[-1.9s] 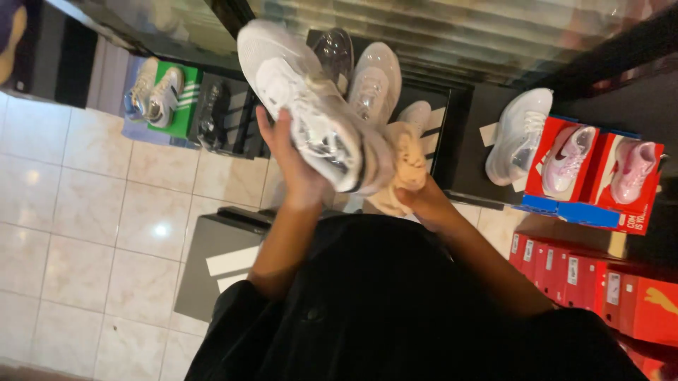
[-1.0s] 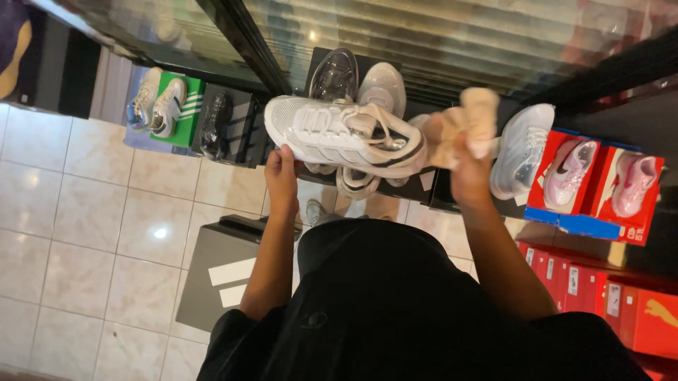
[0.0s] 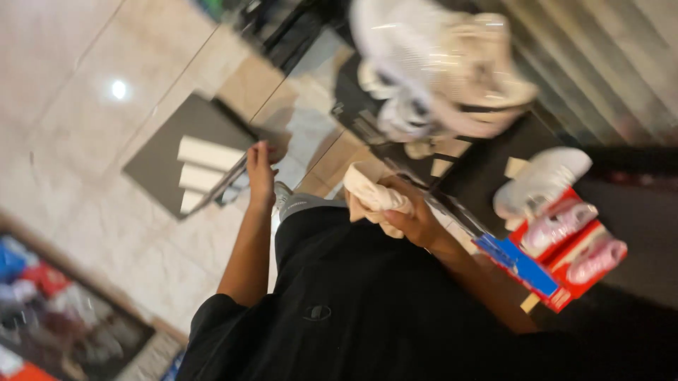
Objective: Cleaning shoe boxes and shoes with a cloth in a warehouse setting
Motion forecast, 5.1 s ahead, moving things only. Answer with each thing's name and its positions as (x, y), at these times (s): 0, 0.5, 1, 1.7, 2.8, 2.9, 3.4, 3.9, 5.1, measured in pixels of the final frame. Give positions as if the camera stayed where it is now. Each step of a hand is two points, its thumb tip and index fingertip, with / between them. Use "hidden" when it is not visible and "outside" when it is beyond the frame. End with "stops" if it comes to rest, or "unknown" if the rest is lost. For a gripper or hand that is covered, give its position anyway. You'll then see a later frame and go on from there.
beige cleaning cloth: (375, 199) (207, 148) (169, 175) (130, 163) (190, 166) (209, 181) (202, 109) (241, 168) (134, 177)
black Adidas shoe box: (193, 159) (193, 159) (190, 159) (188, 161) (184, 150) (185, 152) (183, 152) (185, 151) (210, 153)
left hand: (261, 143)/(266, 145) (177, 210)/(173, 212) (169, 199)/(153, 202) (164, 195)/(155, 197) (164, 200)/(149, 198) (163, 198)/(149, 197) (155, 192)/(144, 196) (161, 194)/(143, 194) (129, 176)/(144, 184)
right hand: (384, 213)/(376, 188) (208, 179)/(208, 148) (181, 195)/(169, 187) (121, 166)/(133, 161) (193, 199)/(188, 194) (214, 195)/(212, 190) (207, 110)/(213, 98) (230, 180)/(241, 179) (212, 148)/(208, 105)

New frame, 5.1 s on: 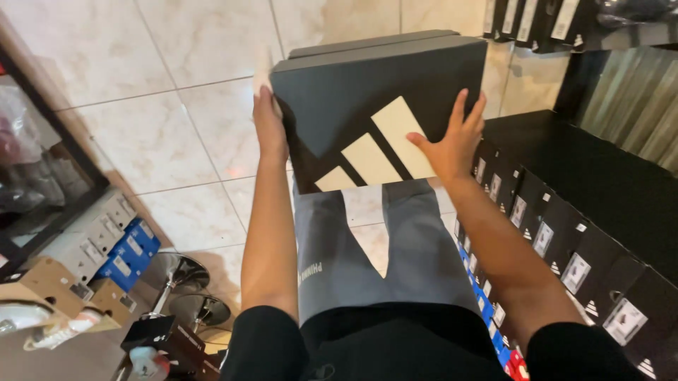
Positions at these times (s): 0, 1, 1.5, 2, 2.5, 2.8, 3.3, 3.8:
beige cleaning cloth: (264, 76) outside outside outside outside outside (295, 25) (231, 155)
black Adidas shoe box: (379, 116) (371, 56) (375, 51) (378, 48) (375, 49) (374, 50) (384, 50) (370, 118)
left hand: (267, 83)/(263, 87) outside outside outside outside outside (321, 69)/(330, 54) (226, 131)/(215, 114)
right hand: (406, 135)/(466, 88) (470, 21)/outside (474, 18)/outside (470, 26)/outside (475, 27)/outside (476, 31)/(491, 3) (476, 37)/(499, 16) (460, 126)/(492, 92)

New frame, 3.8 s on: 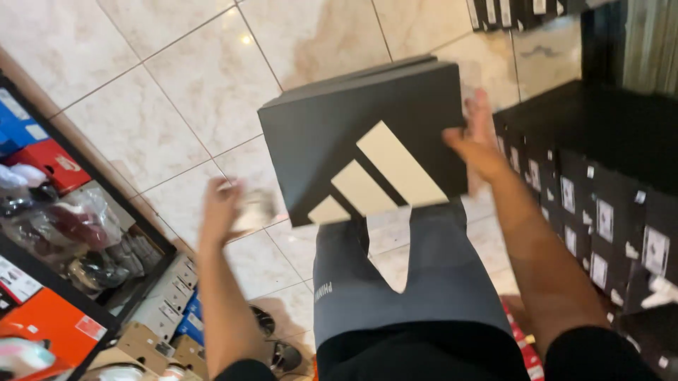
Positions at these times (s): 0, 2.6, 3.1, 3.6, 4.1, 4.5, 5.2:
beige cleaning cloth: (252, 210) (471, 119) (485, 117) (396, 98) (407, 50) (313, 79) (412, 127)
black Adidas shoe box: (366, 146) (504, 90) (528, 64) stops
black Adidas shoe box: (362, 102) (362, 102) (362, 102) (358, 106) (376, 120) (383, 108) (375, 116)
left hand: (243, 190)/(233, 179) (485, 100)/(462, 93) (480, 99)/(485, 94) (340, 137)/(328, 127) (334, 149)/(311, 147) (333, 149)/(312, 147) (313, 154)/(308, 143)
right hand: (452, 131)/(474, 91) (532, 76)/(560, 77) (484, 127)/(471, 105) (370, 116)/(372, 93) (380, 73)/(378, 67) (281, 102)/(295, 92) (405, 139)/(400, 125)

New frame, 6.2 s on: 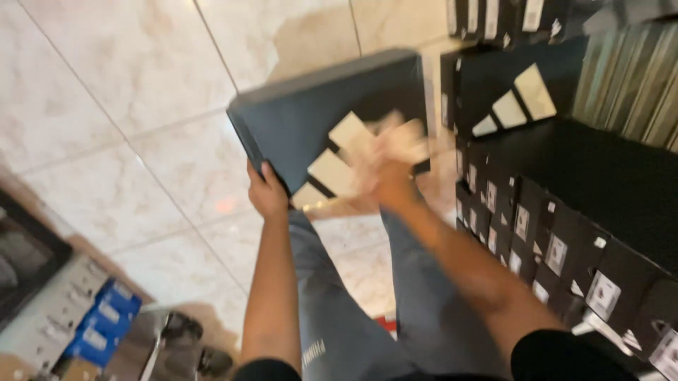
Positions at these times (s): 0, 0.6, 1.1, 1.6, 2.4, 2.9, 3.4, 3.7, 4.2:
beige cleaning cloth: (387, 148) (427, 170) (313, 220) (306, 256) (244, 142) (257, 245) (233, 67) (340, 39) (346, 43)
black Adidas shoe box: (331, 129) (330, 134) (338, 134) (334, 136) (345, 136) (336, 172) (316, 117) (302, 130) (303, 132)
left hand: (264, 171)/(250, 162) (264, 169)/(248, 163) (267, 170)/(249, 163) (264, 175)/(244, 164) (228, 126)/(219, 121) (247, 232)/(248, 229) (266, 67)/(235, 37) (390, 55)/(386, 6) (379, 73)/(374, 34)
right hand: (388, 150)/(382, 144) (430, 148)/(422, 141) (379, 179)/(360, 167) (303, 228)/(294, 234) (374, 141)/(423, 92) (394, 182)/(422, 137) (392, 84)/(409, 36) (383, 84)/(396, 43) (389, 88)/(401, 52)

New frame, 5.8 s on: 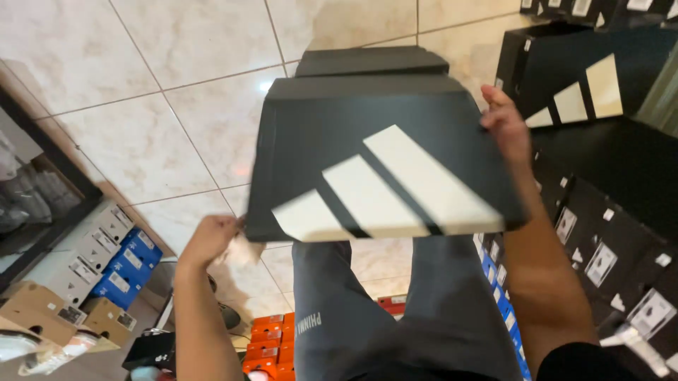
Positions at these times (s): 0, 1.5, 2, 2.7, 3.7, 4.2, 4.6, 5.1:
beige cleaning cloth: (244, 250) (510, 143) (556, 131) (515, 120) (392, 85) (303, 75) (388, 52) (415, 82)
black Adidas shoe box: (381, 164) (578, 95) (592, 97) (605, 104) (573, 93) stops
black Adidas shoe box: (371, 61) (371, 61) (371, 61) (371, 61) (382, 93) (394, 95) (369, 103) (371, 98)
left hand: (244, 227)/(240, 220) (529, 113)/(500, 109) (570, 104)/(537, 86) (510, 104)/(506, 102) (316, 110)/(300, 95) (322, 111)/(308, 108) (316, 110)/(296, 99) (306, 109)/(294, 93)
right hand: (517, 125)/(488, 115) outside unknown

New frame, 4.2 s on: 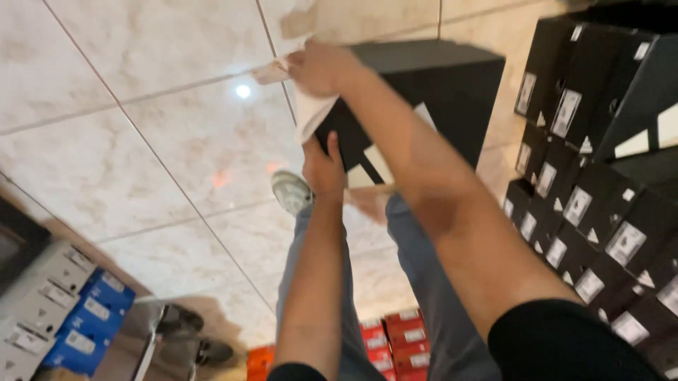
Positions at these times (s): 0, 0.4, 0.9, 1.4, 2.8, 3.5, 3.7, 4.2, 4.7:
beige cleaning cloth: (302, 93) (401, 59) (440, 95) (404, 130) (455, 167) (356, 178) (297, 145) (306, 187) (308, 180)
black Adidas shoe box: (413, 111) (383, 122) (385, 116) (385, 116) (384, 115) (396, 109) (395, 115) (392, 113) (425, 96)
left hand: (330, 137)/(309, 133) (322, 137)/(295, 123) (310, 136)/(293, 117) (313, 134)/(296, 113) (310, 137)/(292, 119) (338, 202)/(341, 189) (287, 156)/(289, 149) (299, 181)/(307, 185) (307, 156)/(300, 161)
right hand: (293, 64)/(289, 55) (407, 61)/(409, 48) (429, 125)/(441, 104) (437, 142)/(445, 129) (390, 155)/(382, 159) (386, 190)/(383, 187) (428, 135)/(501, 98) (422, 137)/(494, 99) (570, 65)/(555, 43)

